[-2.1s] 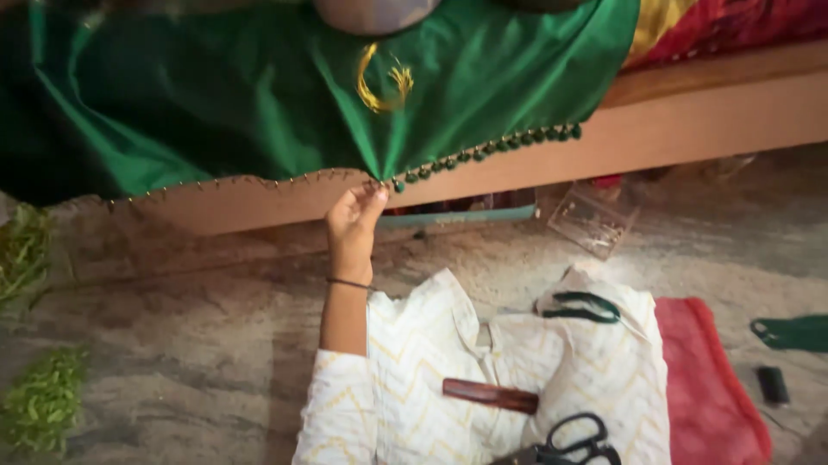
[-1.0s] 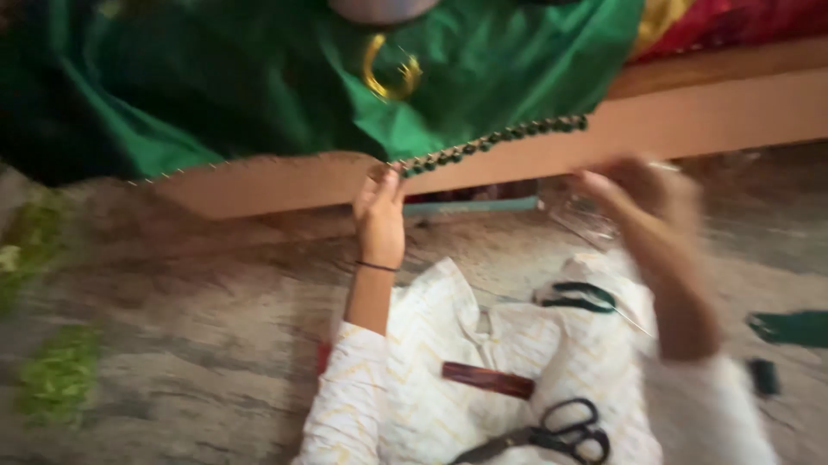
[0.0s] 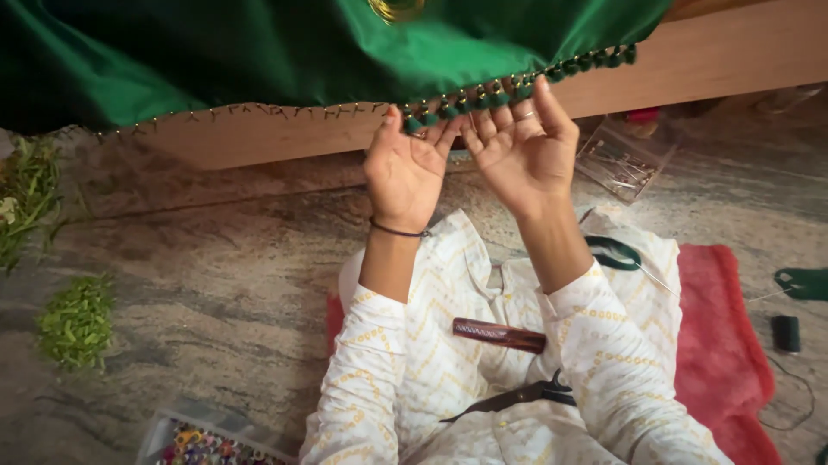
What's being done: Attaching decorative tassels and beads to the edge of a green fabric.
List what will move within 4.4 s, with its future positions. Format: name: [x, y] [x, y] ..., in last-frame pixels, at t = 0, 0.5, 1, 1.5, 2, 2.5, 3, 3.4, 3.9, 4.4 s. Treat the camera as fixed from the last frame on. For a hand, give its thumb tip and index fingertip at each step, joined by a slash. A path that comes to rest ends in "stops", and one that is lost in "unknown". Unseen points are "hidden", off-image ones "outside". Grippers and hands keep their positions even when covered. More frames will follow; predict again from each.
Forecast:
green silk fabric with tassels: [330, 45] [349, 35] [336, 6] [329, 16] [320, 32] [319, 33] [320, 30] [315, 26] [311, 27] [305, 20]
left hand: [389, 117]/[404, 106] [408, 109]/[469, 76] [483, 113]/[506, 99] [508, 130]/[501, 113] [518, 133]/[523, 139] [516, 135]/[522, 128] [535, 134]/[541, 130] [538, 135]/[542, 127] [498, 127]/[538, 110] [408, 129]/[435, 101]
right hand: [543, 79]/[514, 78] [671, 77]/[608, 69] [697, 65]/[660, 62] [673, 87]/[656, 82] [661, 94]/[643, 91] [653, 97]/[638, 98] [645, 97]/[629, 95] [645, 97]/[629, 95] [639, 96]/[623, 93] [651, 87]/[637, 86]

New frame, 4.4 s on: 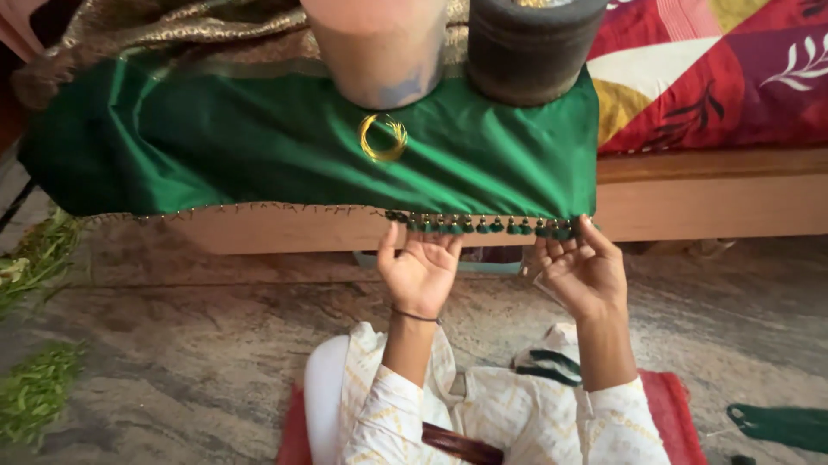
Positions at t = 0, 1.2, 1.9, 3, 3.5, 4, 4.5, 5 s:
left hand: [391, 223]/[415, 205] [466, 224]/[466, 222] [484, 221]/[497, 218] [497, 228]/[494, 225] [512, 225]/[516, 220] [529, 228]/[530, 224] [530, 227]/[532, 223] [528, 221]/[530, 207]
right hand: [587, 216]/[577, 213] [607, 208]/[609, 202] [568, 212]/[563, 211] [564, 217]/[558, 215] [566, 217]/[556, 212] [565, 219]/[560, 215] [569, 219]/[566, 214] [602, 202]/[580, 200]

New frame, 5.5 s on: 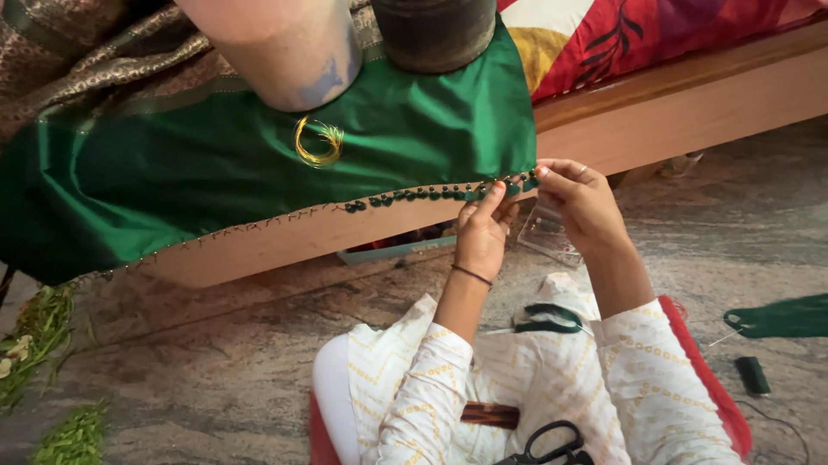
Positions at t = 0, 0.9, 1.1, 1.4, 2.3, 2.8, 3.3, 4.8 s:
green silk fabric with tassels: [268, 152] [271, 154] [267, 150] [268, 154] [281, 156] [284, 157] [287, 155] [271, 160]
left hand: [498, 186]/[504, 179] [507, 188]/[512, 176] [519, 184]/[526, 177] [525, 187]/[521, 178] [478, 195]/[510, 178] [487, 199]/[501, 189] [506, 202]/[517, 192] [357, 232]/[381, 210]
right hand: [542, 169]/[536, 163] [547, 178]/[545, 165] [559, 176]/[547, 174] [553, 169]/[543, 166] [574, 175]/[567, 175] [576, 174]/[567, 175] [576, 175]/[567, 177] [557, 170]/[550, 169]

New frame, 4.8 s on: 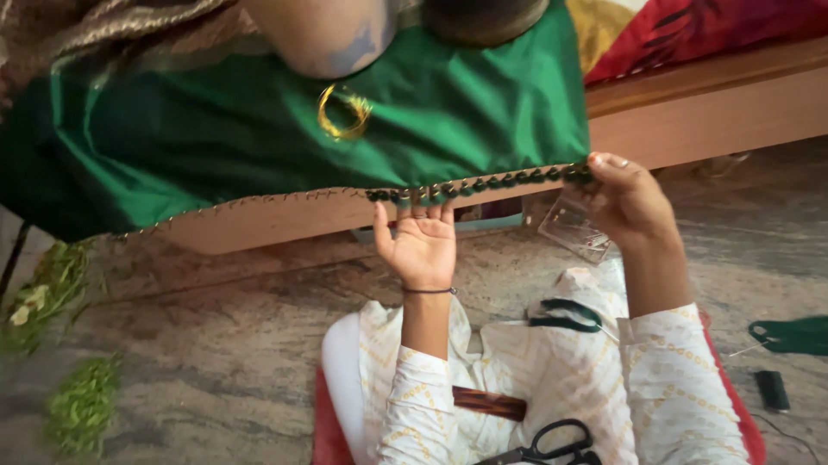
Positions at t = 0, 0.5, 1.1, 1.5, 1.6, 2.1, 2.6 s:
green silk fabric with tassels: [291, 123] [299, 121] [309, 119] [307, 119] [311, 118] [307, 121] [311, 125]
left hand: [375, 208]/[403, 186] [322, 218]/[352, 194] [385, 197]/[390, 191] [381, 197]/[388, 188] [370, 198]/[383, 185] [392, 199]/[393, 192] [395, 200]/[400, 198]

